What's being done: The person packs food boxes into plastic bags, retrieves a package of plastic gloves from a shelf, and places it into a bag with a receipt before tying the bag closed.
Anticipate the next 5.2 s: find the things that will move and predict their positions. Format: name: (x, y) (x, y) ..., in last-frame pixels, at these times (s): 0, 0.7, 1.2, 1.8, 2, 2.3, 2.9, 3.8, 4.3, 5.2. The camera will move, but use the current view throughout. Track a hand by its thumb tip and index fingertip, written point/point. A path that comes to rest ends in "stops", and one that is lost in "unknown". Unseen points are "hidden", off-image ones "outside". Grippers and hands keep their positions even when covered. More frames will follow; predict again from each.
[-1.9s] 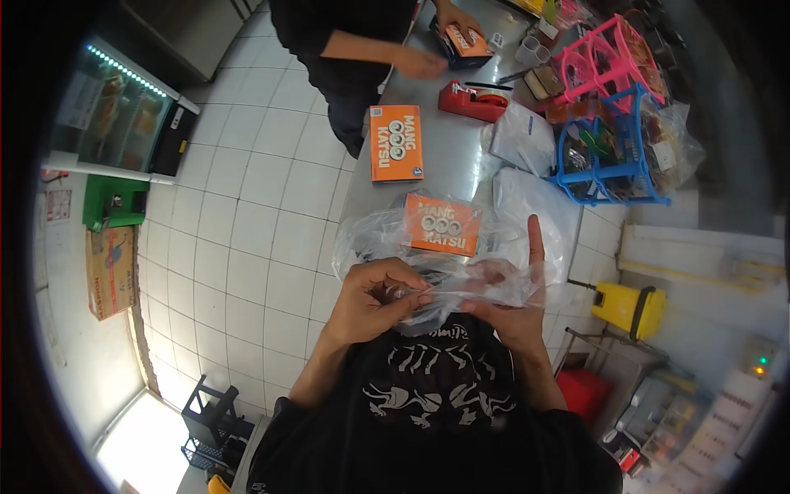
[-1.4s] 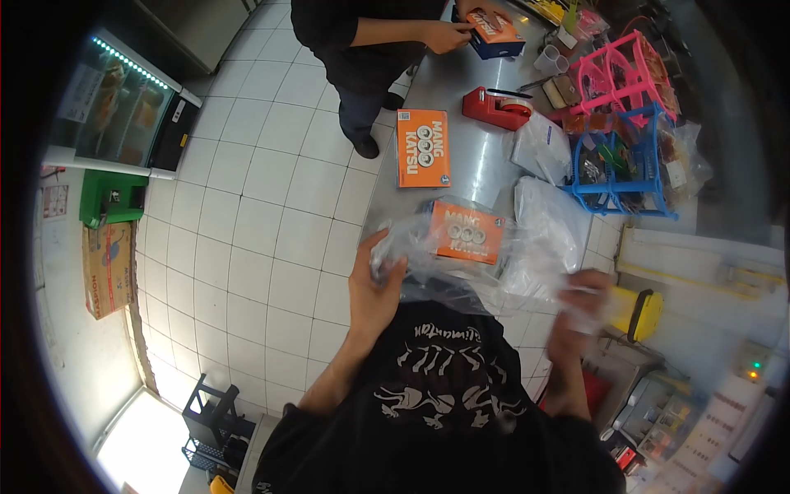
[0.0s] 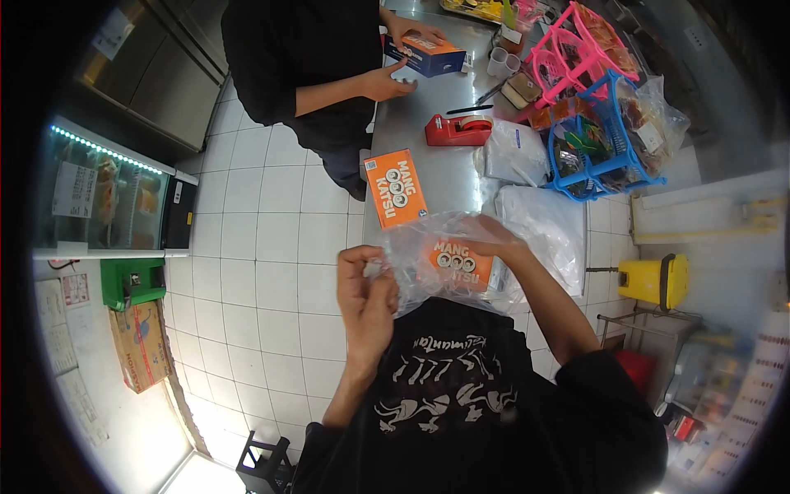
clear plastic carrier bag: (438, 257) (446, 274) (448, 275) (410, 269) (418, 265) (429, 274) (438, 284) (448, 237) (433, 211) (493, 256)
orange Mang Katsu food box: (427, 53) (427, 53) (403, 168) (444, 242) (448, 261) (456, 262) (454, 267) (454, 267) (454, 267) hidden
orange Mang Katsu food box: (395, 188) (395, 188) (395, 188) (395, 188) (395, 188) (395, 188) (398, 192) (460, 263) (452, 226) (452, 226)
left hand: (390, 271)/(376, 249) (381, 307)/(384, 286) (384, 291)/(375, 286) (367, 230)/(358, 219) (388, 232)/(377, 218) (385, 291)/(382, 283) (378, 321)/(385, 318) (443, 226)/(445, 199) (439, 199)/(434, 144) (658, 321)/(660, 287)
right hand: (463, 238)/(456, 230) (491, 181)/(478, 165) (381, 181)/(421, 119) (456, 279)/(463, 214) (447, 284)/(443, 239) (466, 303)/(455, 261) (377, 199)/(417, 150) (450, 282)/(455, 226) (501, 268)/(486, 216) (601, 362)/(606, 348)

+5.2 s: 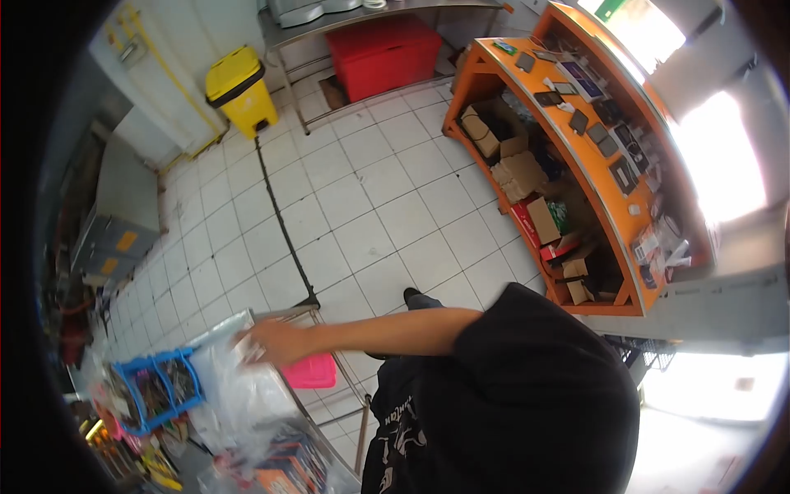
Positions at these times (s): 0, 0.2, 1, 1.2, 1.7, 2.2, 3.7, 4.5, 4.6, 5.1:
left hand: (197, 490)/(188, 492) (177, 396)/(166, 400) (442, 150)/(441, 145) (456, 149)/(456, 146) (497, 127)/(499, 117) (504, 133)/(507, 131) (503, 137)/(507, 139) (500, 131)/(508, 136) (499, 128)/(505, 132) (502, 138)/(506, 139)
right hand: (262, 367)/(249, 346) (399, 255)/(408, 253) (426, 159)/(430, 160) (441, 170)/(448, 171) (458, 201)/(468, 207) (436, 199)/(444, 209) (449, 133)/(461, 133) (455, 135)/(464, 133) stops

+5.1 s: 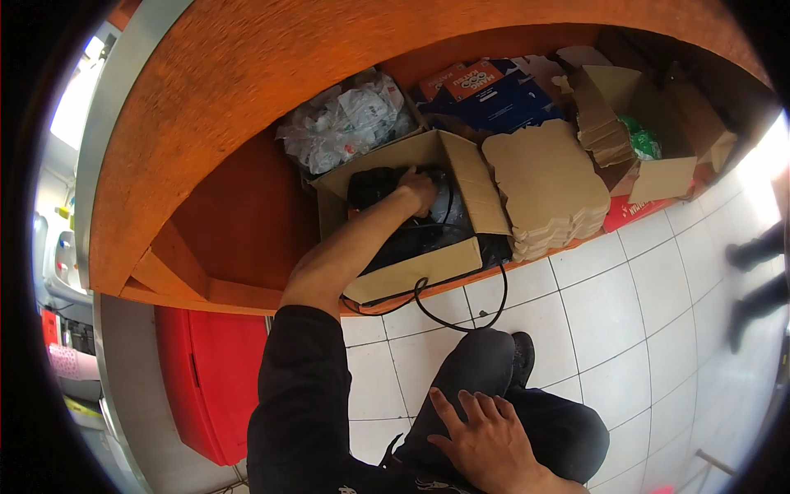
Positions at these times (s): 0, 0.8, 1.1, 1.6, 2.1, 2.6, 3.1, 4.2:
crumpled bag of white packets: (346, 123) (346, 123) (346, 123) (346, 123) (339, 118) (333, 113) (328, 109) (329, 177)
bundle of green plastic packs: (639, 138) (639, 138) (639, 138) (639, 138) (639, 138) (639, 138) (639, 138) (615, 135)
left hand: (421, 198)/(423, 188) (426, 190)/(427, 180) (435, 211)/(435, 183) (425, 176)/(425, 156) (312, 139)/(295, 106) (270, 139)/(262, 112) (355, 106)/(360, 95) (387, 128)/(389, 125)
right hand: (449, 429)/(444, 392) (451, 428)/(445, 388) (452, 424)/(445, 388) (449, 429)/(437, 396) (459, 420)/(439, 380) (450, 413)/(438, 371) (433, 437)/(431, 384) (636, 133)/(632, 119)

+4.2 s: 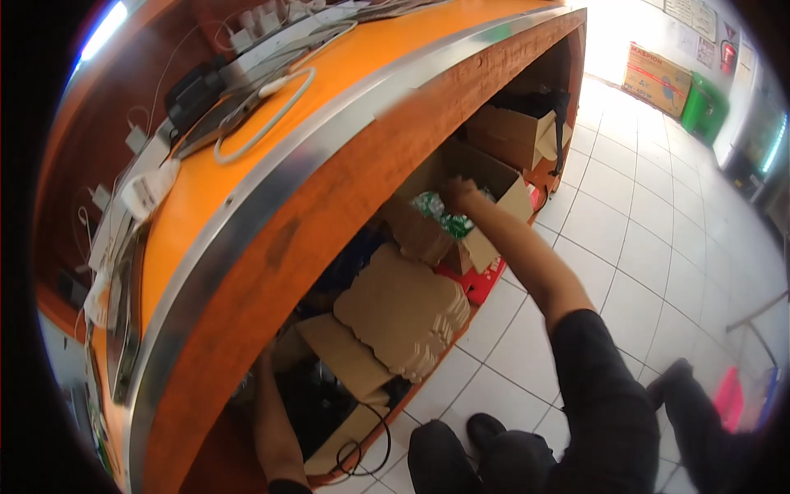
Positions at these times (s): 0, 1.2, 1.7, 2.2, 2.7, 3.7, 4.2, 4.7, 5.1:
crumpled bag of white packets: (247, 385) hidden (240, 364) (233, 364) stops
bundle of green plastic packs: (442, 212) (444, 210) (483, 133) (487, 372) (543, 488) (567, 483) outside outside outside
green plastic pack: hidden hidden hidden hidden hidden hidden outside (618, 489) (624, 480)
left hand: (266, 323)/(266, 318) (268, 320)/(268, 316) (260, 315)/(259, 306) (497, 432)/(498, 363) outside/(570, 480) outside (559, 488)/(554, 484) (560, 488)/(546, 469) outside
right hand: (454, 203)/(445, 191) (439, 203)/(430, 182) (483, 139)/(480, 121) (469, 435)/(516, 367) outside (576, 488)/(591, 482) (676, 454)/(692, 454) (617, 482)/(634, 433) (630, 458)/(629, 444)

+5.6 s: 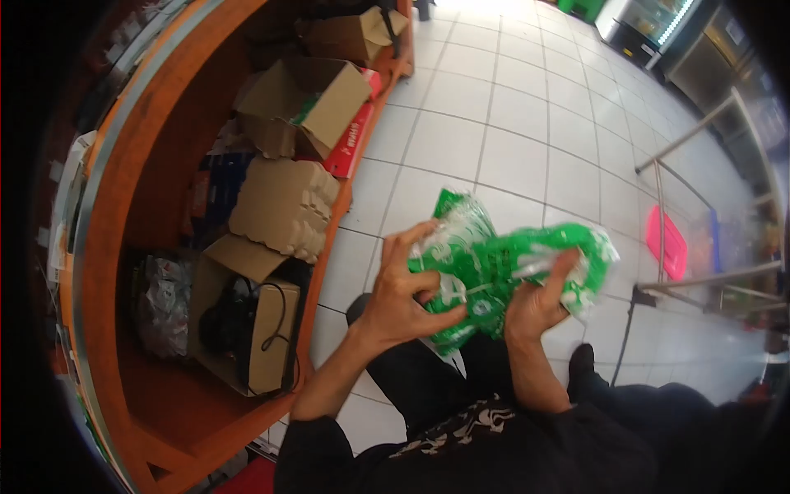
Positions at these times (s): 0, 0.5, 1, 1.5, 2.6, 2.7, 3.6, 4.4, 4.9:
bundle of green plastic packs: (454, 272) (454, 281) (295, 82) hidden hidden hidden hidden hidden hidden
green plastic pack: (549, 266) (465, 131) (451, 241) hidden hidden hidden hidden hidden hidden
left hand: (452, 301)/(434, 289) (451, 277)/(425, 246) (298, 72)/(265, 84) unknown
right hand: (566, 256)/(567, 246) (459, 127)/(454, 127) (450, 217)/(465, 185) unknown

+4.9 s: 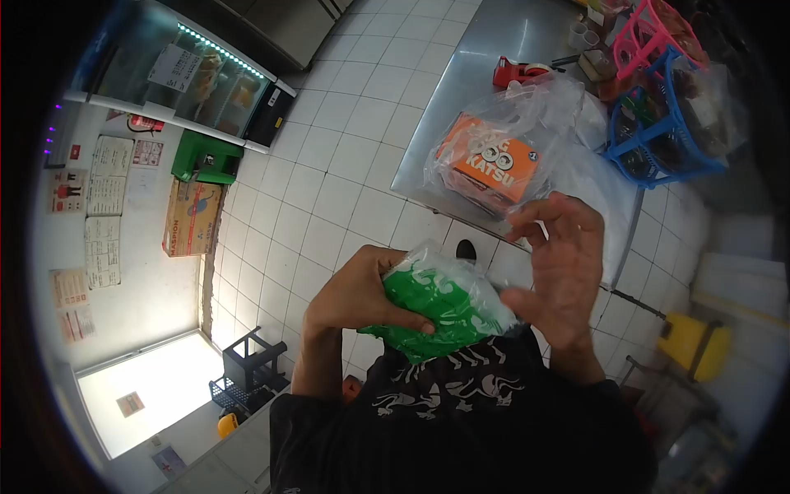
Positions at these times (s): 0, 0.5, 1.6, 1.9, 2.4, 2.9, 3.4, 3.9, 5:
green plastic pack: (438, 306) (420, 209) (413, 208) (418, 205) (397, 243) (381, 271) (391, 214) (425, 233) (592, 226)
thin translucent white plastic bag: hidden hidden hidden hidden (518, 223) (562, 310) (470, 168) (509, 191) (727, 237)
left hand: (431, 321)/(433, 278) (408, 240)/(434, 207) (405, 212)/(426, 188) (411, 224)/(433, 196) (390, 241)/(406, 222) (389, 273)/(410, 267) (390, 215)/(408, 194) (430, 221)/(443, 209) (599, 204)/(596, 202)
right hand: (509, 267)/(536, 212) (472, 208)/(496, 140) (571, 212)/(584, 197) (494, 202)/(512, 188) (596, 197)/(633, 192) unknown

